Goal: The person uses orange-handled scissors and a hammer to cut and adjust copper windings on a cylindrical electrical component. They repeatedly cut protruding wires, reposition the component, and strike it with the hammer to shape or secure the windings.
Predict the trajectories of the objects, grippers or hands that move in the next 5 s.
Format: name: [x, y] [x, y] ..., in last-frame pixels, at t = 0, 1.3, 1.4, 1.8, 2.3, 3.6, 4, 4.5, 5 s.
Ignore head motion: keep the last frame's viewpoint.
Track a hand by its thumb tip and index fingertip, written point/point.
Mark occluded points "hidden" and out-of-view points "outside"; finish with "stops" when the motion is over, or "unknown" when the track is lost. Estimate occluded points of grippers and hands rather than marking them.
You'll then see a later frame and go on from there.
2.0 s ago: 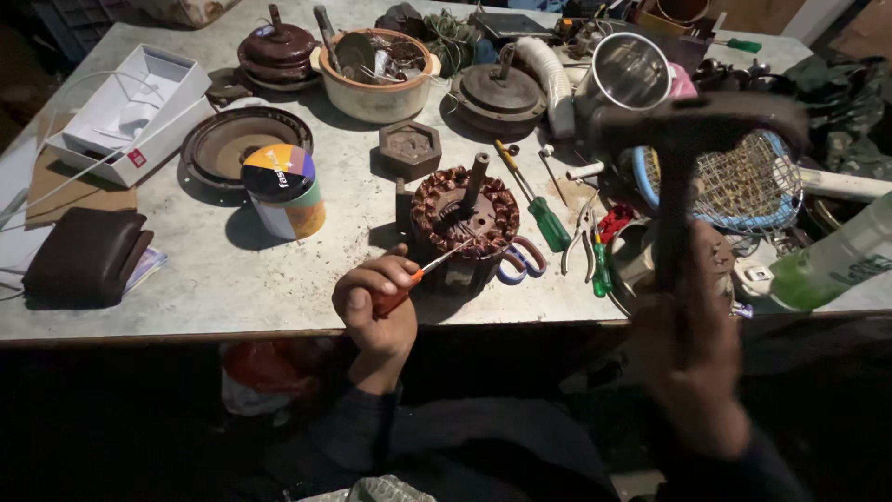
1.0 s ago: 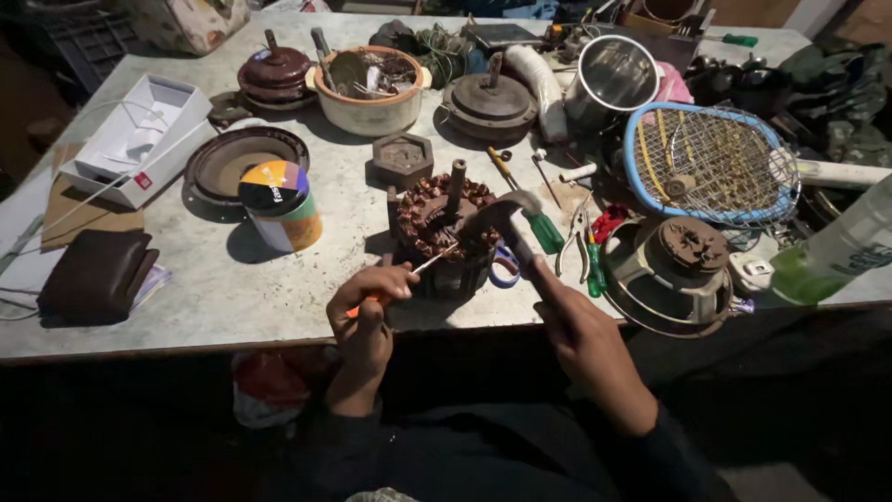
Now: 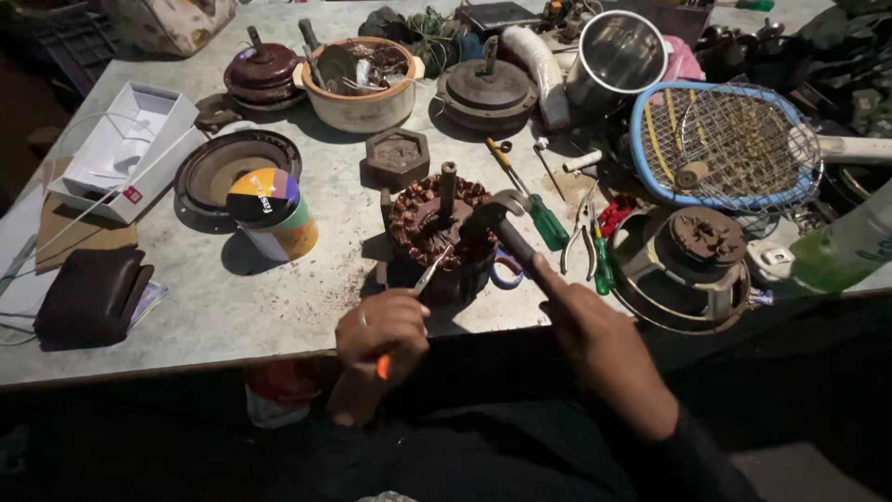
orange-handled scissors: [413, 296] [345, 304] [345, 297] [326, 306] [312, 289] [389, 312] [457, 332] [475, 332] [494, 337]
metal claw hammer: [516, 245] [538, 241] [532, 245] [531, 246] hidden [553, 265] stops
left hand: [378, 375]/[415, 346] [326, 320]/[323, 303] [329, 309]/[323, 297] [305, 314]/[297, 307] [291, 318]/[290, 293] [378, 350]/[386, 329] [461, 398]/[460, 372] [481, 400]/[479, 362] [480, 417]/[499, 364]
right hand: [550, 320]/[538, 254] [565, 294]/[550, 247] [554, 305]/[539, 257] [535, 282]/[529, 242] [420, 178]/[437, 127] [512, 224]/[529, 185] [464, 371]/[454, 334] [491, 358]/[470, 325] [499, 380]/[481, 334]

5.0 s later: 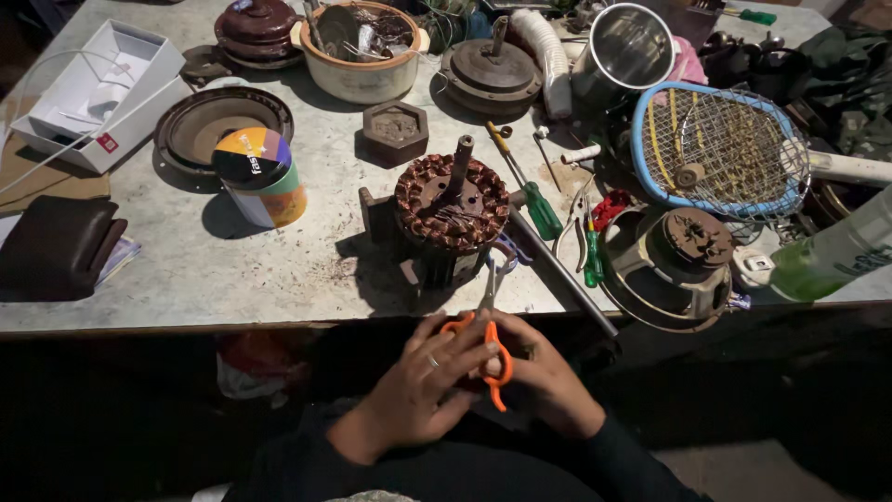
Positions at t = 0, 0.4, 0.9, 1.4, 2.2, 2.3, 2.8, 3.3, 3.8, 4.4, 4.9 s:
orange-handled scissors: [488, 321] [486, 351] [504, 327] [486, 314] [499, 312] [496, 311] [492, 305] [483, 315] [490, 305] [482, 307] [503, 297]
left hand: [469, 399]/[493, 346] [462, 398]/[483, 380] [461, 380]/[471, 361] [448, 354]/[447, 332] [421, 325]/[406, 267] [421, 325]/[406, 268] [422, 327]/[415, 279] stops
right hand: [490, 363]/[474, 317] [489, 392]/[467, 340] [496, 367]/[491, 314] [491, 351]/[497, 303] [502, 351]/[518, 297] [500, 351]/[520, 320] [497, 346]/[512, 328] [482, 351]/[491, 306] [491, 343]/[511, 324] [481, 343]/[490, 298] [518, 331]/[516, 304]

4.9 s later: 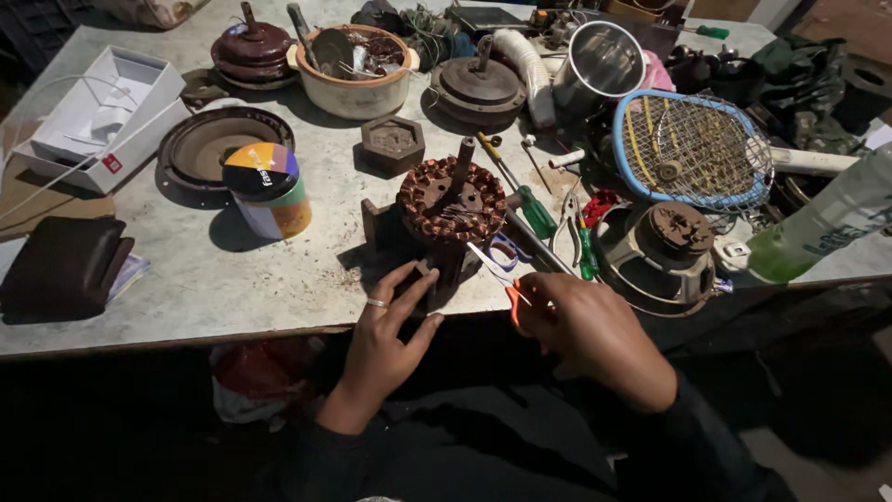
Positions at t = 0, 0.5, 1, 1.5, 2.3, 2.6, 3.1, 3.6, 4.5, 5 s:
orange-handled scissors: [511, 286] [517, 292] [501, 289] [501, 283] [493, 288] [492, 297] [496, 292] [482, 325] [504, 304] [502, 292]
left hand: [439, 317]/[434, 273] [437, 319]/[435, 274] [438, 317]/[433, 272] [421, 275]/[386, 224] [441, 248]/[415, 201] stops
right hand: [528, 315]/[524, 292] [527, 328]/[528, 283] [507, 324]/[516, 285] [512, 318]/[516, 275] [504, 318]/[518, 297] [492, 330]/[487, 296] [500, 326]/[503, 293] [496, 339]/[464, 349] [538, 300]/[489, 325] [529, 283]/[487, 315]

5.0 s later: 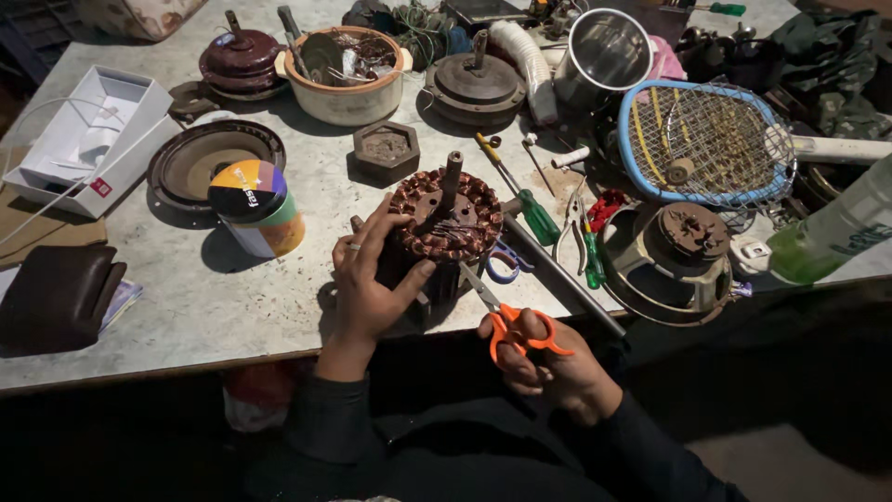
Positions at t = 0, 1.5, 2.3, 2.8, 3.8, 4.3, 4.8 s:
orange-handled scissors: [500, 311] [494, 308] [514, 298] [516, 282] [515, 288] stops
left hand: [432, 265]/[401, 217] [492, 379]/[505, 361] [478, 187]/[475, 151] [478, 191]/[469, 177] stops
right hand: [528, 301]/[485, 336] [542, 338]/[545, 311] [524, 336]/[525, 279] [541, 309]/[521, 270] [528, 317]/[524, 272] [532, 323]/[527, 296] [518, 315]/[522, 320]

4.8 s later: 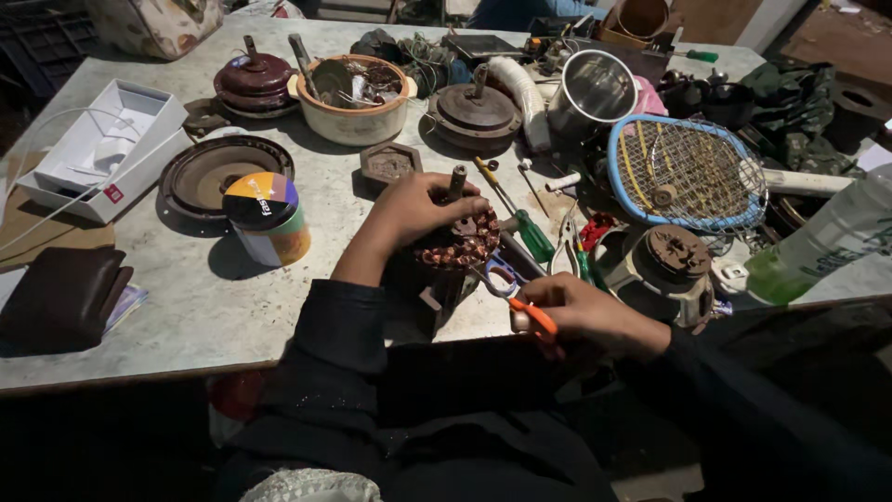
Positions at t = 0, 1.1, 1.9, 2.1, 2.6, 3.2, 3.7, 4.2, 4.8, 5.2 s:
orange-handled scissors: [513, 303] [504, 292] [516, 287] [512, 284] [490, 325] [503, 318] [497, 320] [489, 332] [502, 322] [496, 325]
right hand: [516, 322]/[519, 329] [509, 316]/[511, 324] [545, 299]/[518, 310] [547, 288]/[514, 303] [512, 356]/[512, 319] [532, 343]/[506, 300] [519, 350]/[502, 302] [503, 363]/[503, 313] [513, 351]/[495, 335] [502, 367]/[496, 325]

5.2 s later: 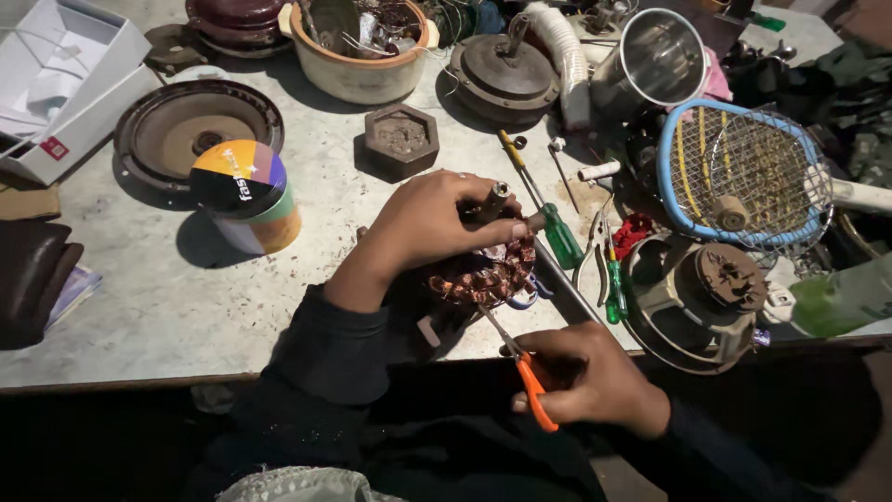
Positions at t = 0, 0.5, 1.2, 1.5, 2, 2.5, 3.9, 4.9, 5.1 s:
orange-handled scissors: [520, 356] [541, 334] [522, 349] [525, 352] [518, 350] [579, 428] [487, 358] [478, 346] [481, 346]
left hand: [519, 240]/[498, 214] [519, 240]/[496, 217] [518, 242]/[497, 216] [518, 240]/[500, 214] [517, 239]/[507, 212] [513, 245]/[509, 212] [483, 373]/[475, 348] [452, 367]/[456, 350] [454, 366]/[458, 351]
right hand: [524, 409]/[519, 353] [569, 371]/[535, 335] [533, 394]/[512, 350] [538, 390]/[509, 355] [544, 374]/[491, 363] [615, 464]/[558, 417] [525, 487]/[516, 415] [517, 405]/[500, 374] [516, 415]/[497, 389]

